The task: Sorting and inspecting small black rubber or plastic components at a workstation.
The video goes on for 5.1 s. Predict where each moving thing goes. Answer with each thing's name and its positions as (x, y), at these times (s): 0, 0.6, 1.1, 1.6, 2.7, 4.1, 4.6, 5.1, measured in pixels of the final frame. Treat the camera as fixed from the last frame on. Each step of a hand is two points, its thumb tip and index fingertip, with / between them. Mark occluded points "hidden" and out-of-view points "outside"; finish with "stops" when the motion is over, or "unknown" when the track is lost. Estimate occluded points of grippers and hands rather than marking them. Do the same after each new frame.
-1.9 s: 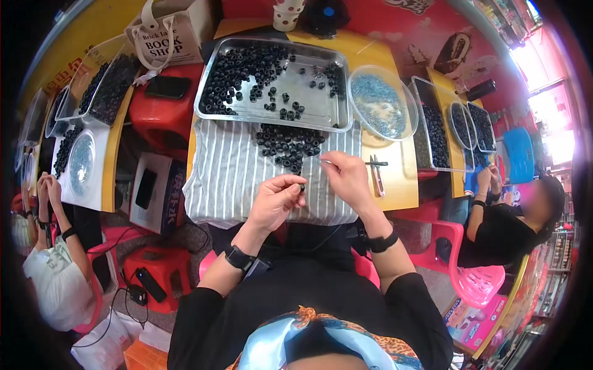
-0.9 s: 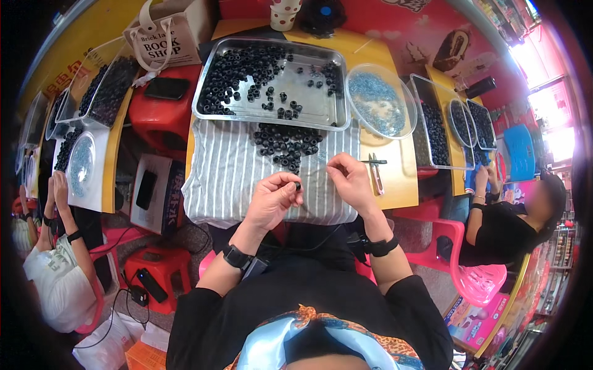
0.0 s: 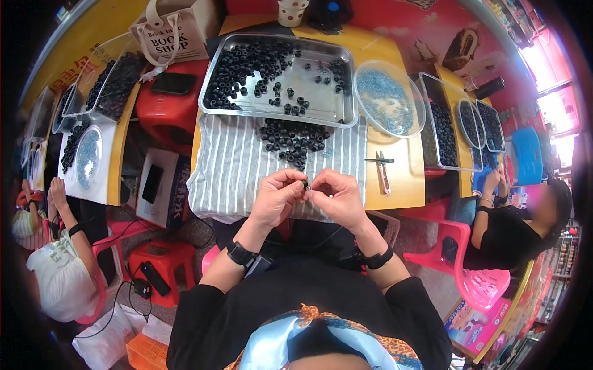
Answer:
small black ring component: hidden hidden hidden hidden hidden hidden (313, 182) (301, 181)
left hand: (297, 184)/(302, 177) (300, 186)/(304, 179) (302, 190)/(304, 185) (288, 182)/(298, 175) (293, 185)/(298, 179) (295, 193)/(298, 197) (301, 185)/(301, 180) (296, 183)/(302, 178)
right hand: (311, 192)/(313, 191) (313, 194)/(316, 192) (312, 197)/(316, 196) (309, 168)/(307, 165) (302, 195)/(307, 192) (311, 172)/(312, 164) (312, 188)/(317, 181) (320, 165)/(322, 157)

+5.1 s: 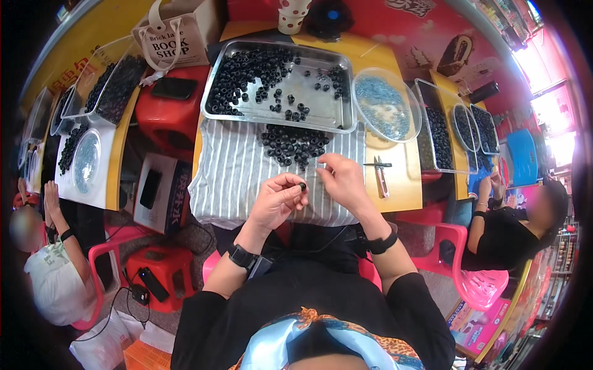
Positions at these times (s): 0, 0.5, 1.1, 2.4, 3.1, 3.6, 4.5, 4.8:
small black ring component: (302, 186) (304, 188) (294, 184) (305, 188) (308, 207) hidden hidden hidden
left hand: (297, 187)/(303, 182) (297, 190)/(301, 183) (288, 186)/(296, 181) (298, 190)/(303, 182) (304, 207)/(315, 181) (304, 195)/(314, 188) (299, 183)/(304, 181) (296, 183)/(299, 183)
right hand: (320, 170)/(322, 162) (313, 193)/(316, 191) (312, 171)/(316, 168) (311, 195)/(312, 192) (309, 215)/(308, 205) (437, 140)/(445, 128) (320, 173)/(321, 167) (310, 165)/(311, 159)

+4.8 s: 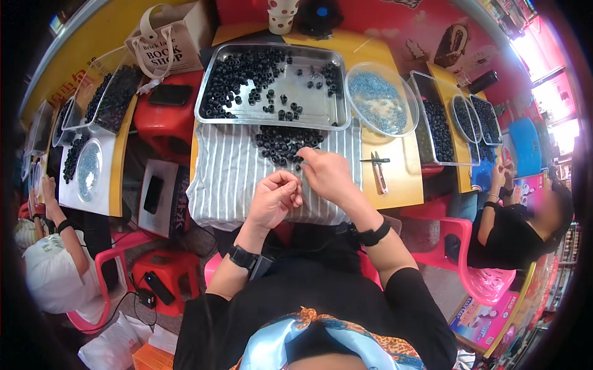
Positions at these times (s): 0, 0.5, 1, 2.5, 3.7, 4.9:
small black ring component: (299, 159) (308, 187) (307, 187) (298, 181) (305, 188) (298, 185)
left hand: (291, 183)/(295, 183) (301, 190)/(304, 180) (305, 193)/(307, 186) (296, 186)/(300, 180) (299, 191)/(305, 184) (292, 185)/(299, 178)
right hand: (306, 164)/(307, 159) (310, 192)/(310, 186) (313, 189)/(311, 188) (324, 176)/(323, 174) (312, 194)/(315, 192) (324, 173)/(324, 169)

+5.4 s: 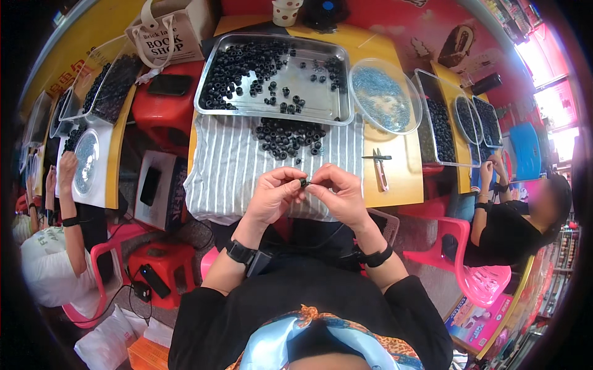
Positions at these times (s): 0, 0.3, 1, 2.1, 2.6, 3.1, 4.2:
small black ring component: hidden hidden hidden (320, 155) (299, 183) (297, 181) (295, 176)
left hand: (296, 183)/(302, 175) (298, 183)/(305, 175) (300, 195)/(309, 172) (297, 178)/(303, 173) (293, 178)/(301, 176) (290, 175)/(300, 173) (285, 175)/(294, 169)
right hand: (312, 187)/(315, 184) (310, 189)/(313, 187) (301, 206)/(300, 197) (319, 161)/(319, 156) (334, 153)/(333, 146) (335, 163)/(341, 160) (306, 164)/(305, 156)

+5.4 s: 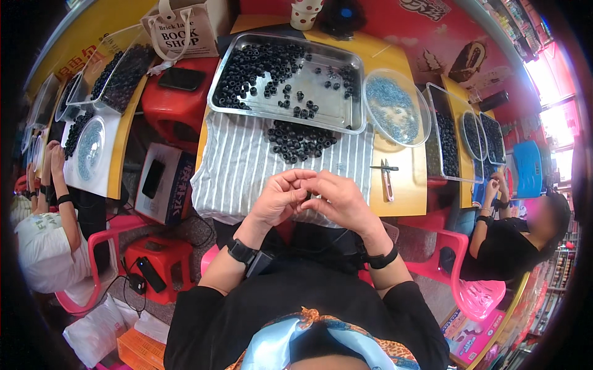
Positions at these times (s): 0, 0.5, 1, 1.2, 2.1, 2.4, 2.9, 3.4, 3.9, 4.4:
small black ring component: hidden hidden hidden hidden (304, 175) (322, 186) (322, 188) (325, 183) stops
left hand: (305, 188)/(313, 176) (301, 189)/(314, 177) (301, 185)/(310, 182) (301, 182)/(309, 179) (308, 179)/(310, 169) (322, 188)/(327, 180) (319, 187)/(323, 182) (323, 183)/(326, 182) stops
right hand: (306, 203)/(309, 189) (355, 180)/(360, 172) (335, 162)/(341, 154) (315, 157)/(325, 152) (339, 170)/(342, 165) (330, 188)/(329, 183) (331, 188)/(330, 187) (334, 184)/(333, 183) stops

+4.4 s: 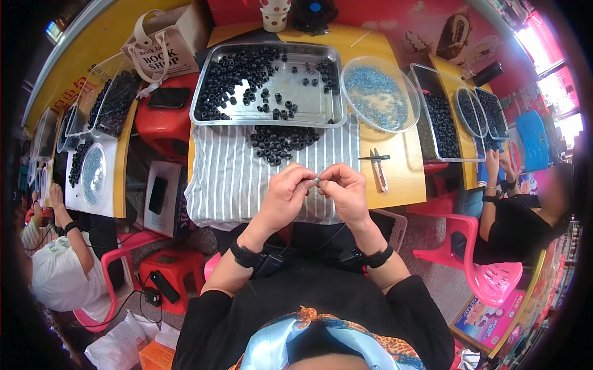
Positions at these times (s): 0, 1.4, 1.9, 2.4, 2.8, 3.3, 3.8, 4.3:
small black ring component: (316, 181) (316, 180) hidden hidden hidden hidden (290, 179) (302, 189)
left hand: (310, 181)/(314, 177) (311, 183)/(317, 173) (314, 178)/(313, 188) (312, 176)/(309, 191) (313, 179)/(313, 189) (306, 177)/(305, 189) (289, 176)/(288, 168) (299, 189)/(308, 183)
right hand: (321, 182)/(322, 180) (321, 182)/(321, 181) (323, 189)/(324, 188) (324, 193)/(320, 190) (321, 188)/(322, 185) (320, 208)/(320, 204) (327, 188)/(327, 187) (309, 195)/(308, 192)

